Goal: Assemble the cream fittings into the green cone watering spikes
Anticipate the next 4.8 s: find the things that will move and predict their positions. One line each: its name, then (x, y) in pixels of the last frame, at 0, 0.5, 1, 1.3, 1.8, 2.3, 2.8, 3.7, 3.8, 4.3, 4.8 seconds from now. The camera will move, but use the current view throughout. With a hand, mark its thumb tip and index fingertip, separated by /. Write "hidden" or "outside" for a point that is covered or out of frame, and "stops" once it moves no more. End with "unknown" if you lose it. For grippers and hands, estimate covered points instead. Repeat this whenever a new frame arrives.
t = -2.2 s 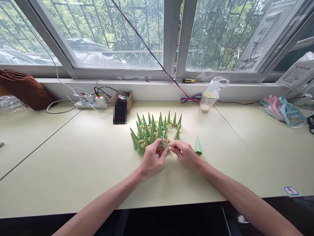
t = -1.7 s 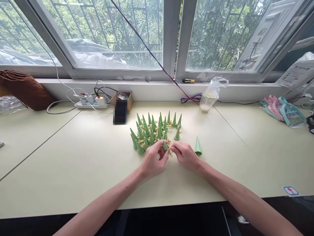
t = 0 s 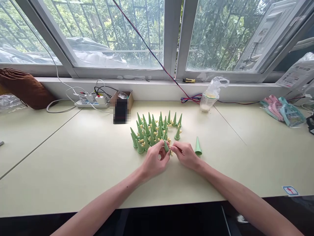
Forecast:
left hand: (170, 152)/(170, 149) (171, 154)/(173, 151) (171, 155)/(173, 154) (170, 153)/(172, 153) (168, 151)/(168, 148) (168, 152)/(168, 149) (168, 151)/(168, 148) (169, 152)/(169, 149) (169, 152)/(170, 149) (170, 150)/(170, 147) (169, 147)/(167, 141)
right hand: (171, 147)/(177, 155) (173, 145)/(175, 155) (173, 144)/(179, 154) (172, 144)/(178, 154) (170, 152)/(168, 149) (170, 151)/(171, 154) (171, 151)/(171, 155) (172, 148)/(175, 156) (172, 146)/(175, 155) (172, 143)/(178, 154) (171, 150)/(171, 146)

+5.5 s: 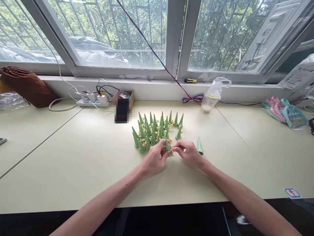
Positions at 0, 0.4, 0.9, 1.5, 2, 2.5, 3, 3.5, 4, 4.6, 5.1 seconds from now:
green cone watering spike: (168, 147) (169, 149) (169, 149) (166, 145) (166, 146) (166, 146) (168, 147) (169, 149) (167, 146) (169, 149) (172, 153)
left hand: (171, 151)/(171, 146) (171, 154)/(172, 152) (171, 154)/(172, 152) (169, 150)/(169, 145) (170, 150)/(170, 148) (170, 151)/(170, 149) (171, 152)/(170, 151) (169, 152)/(174, 150) (171, 149)/(169, 144) (171, 153)/(172, 151) (171, 155)/(177, 154)
right hand: (172, 147)/(176, 153) (173, 146)/(181, 154) (172, 147)/(175, 152) (173, 150)/(170, 147) (173, 149)/(171, 150) (173, 148)/(176, 153) (174, 147)/(178, 155) (174, 144)/(179, 154) (172, 149)/(174, 152) (174, 146)/(182, 155) (173, 145)/(183, 154)

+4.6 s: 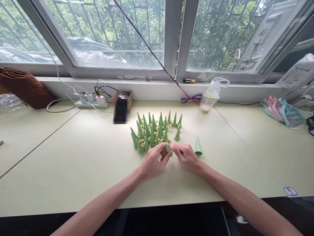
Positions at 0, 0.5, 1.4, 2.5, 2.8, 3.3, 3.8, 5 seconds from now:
right hand: (173, 147)/(180, 156) (172, 145)/(182, 154) (172, 149)/(169, 147) (172, 149)/(174, 154) (172, 148)/(176, 154) (172, 147)/(177, 154) (170, 148)/(172, 152) (171, 150)/(171, 150)

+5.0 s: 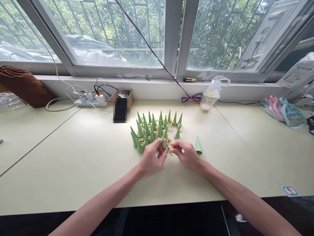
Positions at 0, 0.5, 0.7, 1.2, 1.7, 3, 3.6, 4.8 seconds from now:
green cone watering spike: (164, 145) (166, 147) (166, 147) (168, 149) (169, 152) (166, 147) (167, 149) (164, 145)
left hand: (167, 151)/(168, 147) (168, 152)/(169, 149) (169, 153)/(170, 151) (169, 154)/(171, 152) (170, 155)/(175, 153) (171, 149)/(168, 146) (169, 152)/(173, 150) (169, 147)/(166, 144)
right hand: (171, 149)/(171, 149) (172, 148)/(173, 151) (171, 148)/(174, 153) (172, 146)/(180, 154) (172, 145)/(180, 153) (172, 148)/(175, 153) (171, 146)/(177, 154) (171, 148)/(169, 145)

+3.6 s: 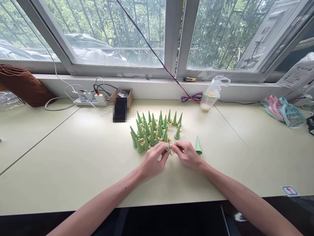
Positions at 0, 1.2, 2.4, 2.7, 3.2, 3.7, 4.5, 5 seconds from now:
green cone watering spike: (167, 149) (164, 144) (168, 149) (168, 149) (173, 153) (167, 146) stops
left hand: (169, 152)/(172, 150) (168, 147)/(166, 144) (169, 154)/(171, 153) (169, 154)/(171, 151) (169, 156)/(176, 154) (170, 151)/(170, 148) stops
right hand: (171, 146)/(176, 154) (171, 148)/(169, 145) (172, 146)/(178, 154) (173, 145)/(179, 154) (172, 145)/(181, 154) (170, 146)/(171, 148) (173, 148)/(175, 153) (171, 145)/(175, 155)

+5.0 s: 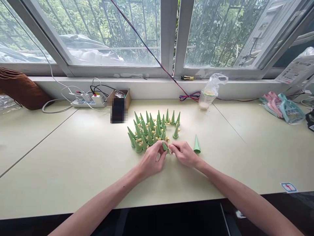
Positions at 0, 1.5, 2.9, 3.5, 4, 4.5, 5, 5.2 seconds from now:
right hand: (169, 145)/(174, 155) (169, 149)/(172, 152) (170, 146)/(179, 155) (171, 145)/(181, 154) (170, 143)/(170, 145) (171, 147)/(167, 145) (171, 147)/(167, 148) (171, 148)/(168, 151)

